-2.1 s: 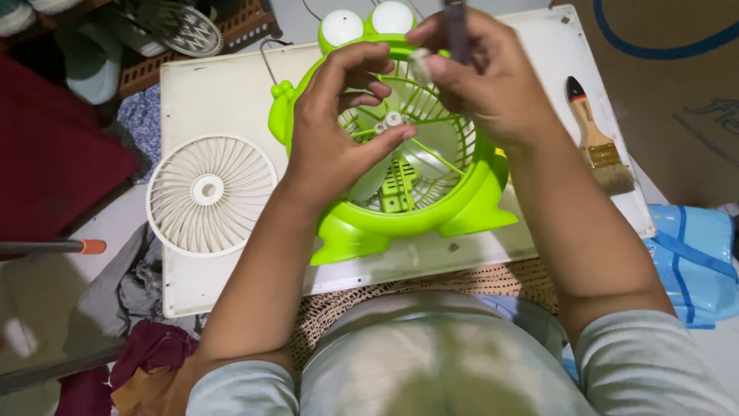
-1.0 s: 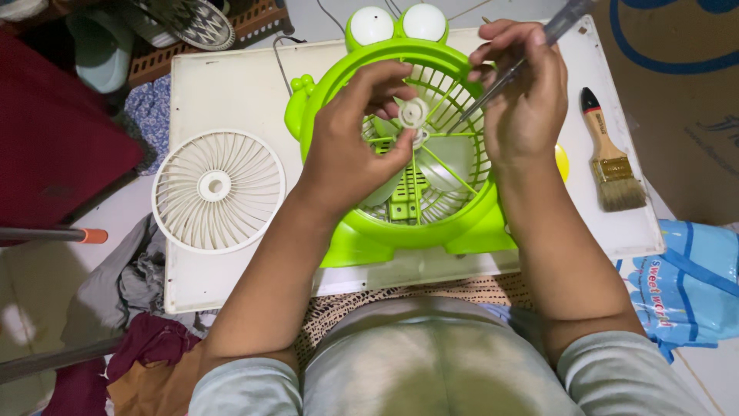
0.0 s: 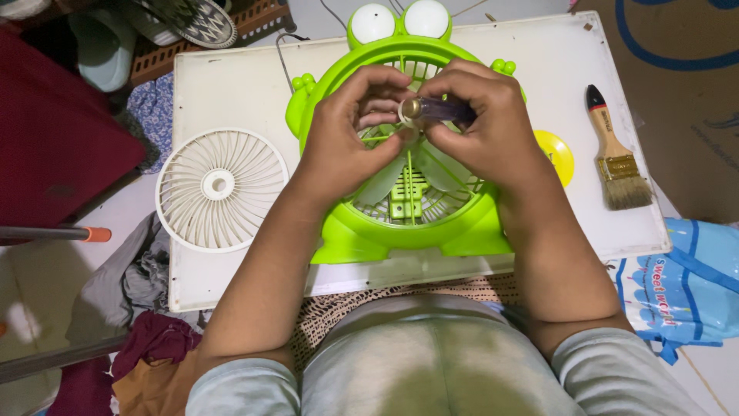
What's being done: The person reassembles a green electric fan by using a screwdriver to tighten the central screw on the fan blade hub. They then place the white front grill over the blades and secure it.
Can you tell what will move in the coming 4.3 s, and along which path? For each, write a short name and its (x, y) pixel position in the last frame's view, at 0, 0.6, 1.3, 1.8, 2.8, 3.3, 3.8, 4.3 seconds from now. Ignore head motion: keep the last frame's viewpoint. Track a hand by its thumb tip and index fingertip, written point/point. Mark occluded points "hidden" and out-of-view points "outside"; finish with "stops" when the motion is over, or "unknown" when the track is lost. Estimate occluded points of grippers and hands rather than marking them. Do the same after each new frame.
dark-handled screwdriver: (441, 110) (422, 119) (547, 60) (573, 66) (491, 64) (425, 51) (417, 42) (444, 48)
small white plastic hub piece: (406, 112) (404, 116) (402, 121) (409, 129) (411, 129) (409, 128) stops
left hand: (407, 131)/(404, 81) (415, 148)/(411, 72) (409, 131)/(392, 66) (411, 145)/(403, 77) (418, 146)/(411, 79) (414, 141)/(407, 77) (396, 133)/(393, 72) (411, 140)/(402, 86)
right hand: (428, 122)/(421, 94) (422, 139)/(417, 115) (538, 61)/(507, 60) (585, 62)/(540, 61) (479, 75)/(471, 73) (415, 56)/(418, 59) (404, 48)/(408, 55) (434, 44)/(428, 56)

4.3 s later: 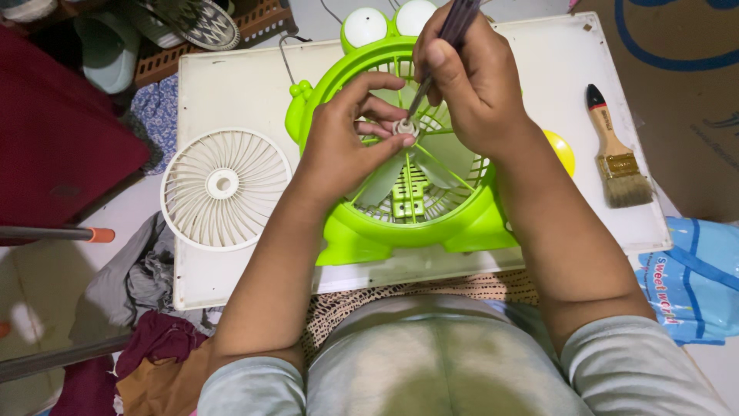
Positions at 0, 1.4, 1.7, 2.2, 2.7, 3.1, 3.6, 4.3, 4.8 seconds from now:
dark-handled screwdriver: (443, 49) (444, 54) (445, 57) (443, 55) (465, 58) (511, 53) (475, 39) (610, 41) (567, 67)
small white plastic hub piece: (404, 128) (414, 129) (413, 130) (414, 131) (414, 131) (404, 114) (405, 99) (559, 88) (531, 113)
left hand: (411, 140)/(402, 86) (419, 144)/(413, 115) (419, 144)/(414, 113) (421, 144)/(413, 116) (422, 148)/(415, 116) (411, 129)/(401, 88) (409, 116)/(398, 65) (227, 187)/(195, 144) (283, 225)/(226, 154)
right hand: (434, 45)/(428, 57) (452, 66)/(431, 53) (425, 78)/(446, 53) (447, 73)/(428, 62) (432, 76)/(463, 54) (510, 19)/(501, 35) (414, 95)/(457, 74) (574, 83)/(597, 74) (544, 98)/(569, 94)

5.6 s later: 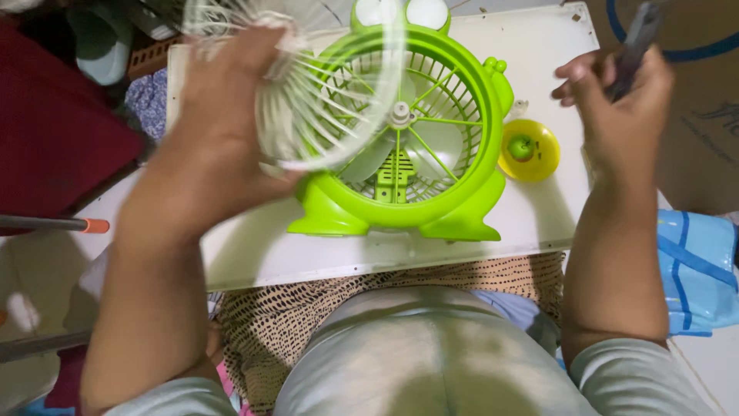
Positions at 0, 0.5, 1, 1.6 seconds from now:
dark-handled screwdriver: (633, 52) (528, 86) (526, 94) (539, 95)
round white fan grill: (294, 64) (396, 122) (398, 126) (406, 127)
left hand: (297, 169)/(280, 45) (359, 224)/(424, 103) (406, 175)/(405, 62) (407, 177)/(412, 79)
right hand: (573, 70)/(602, 76) (484, 121)/(505, 97) (479, 124)/(501, 88) (506, 111)/(520, 91)

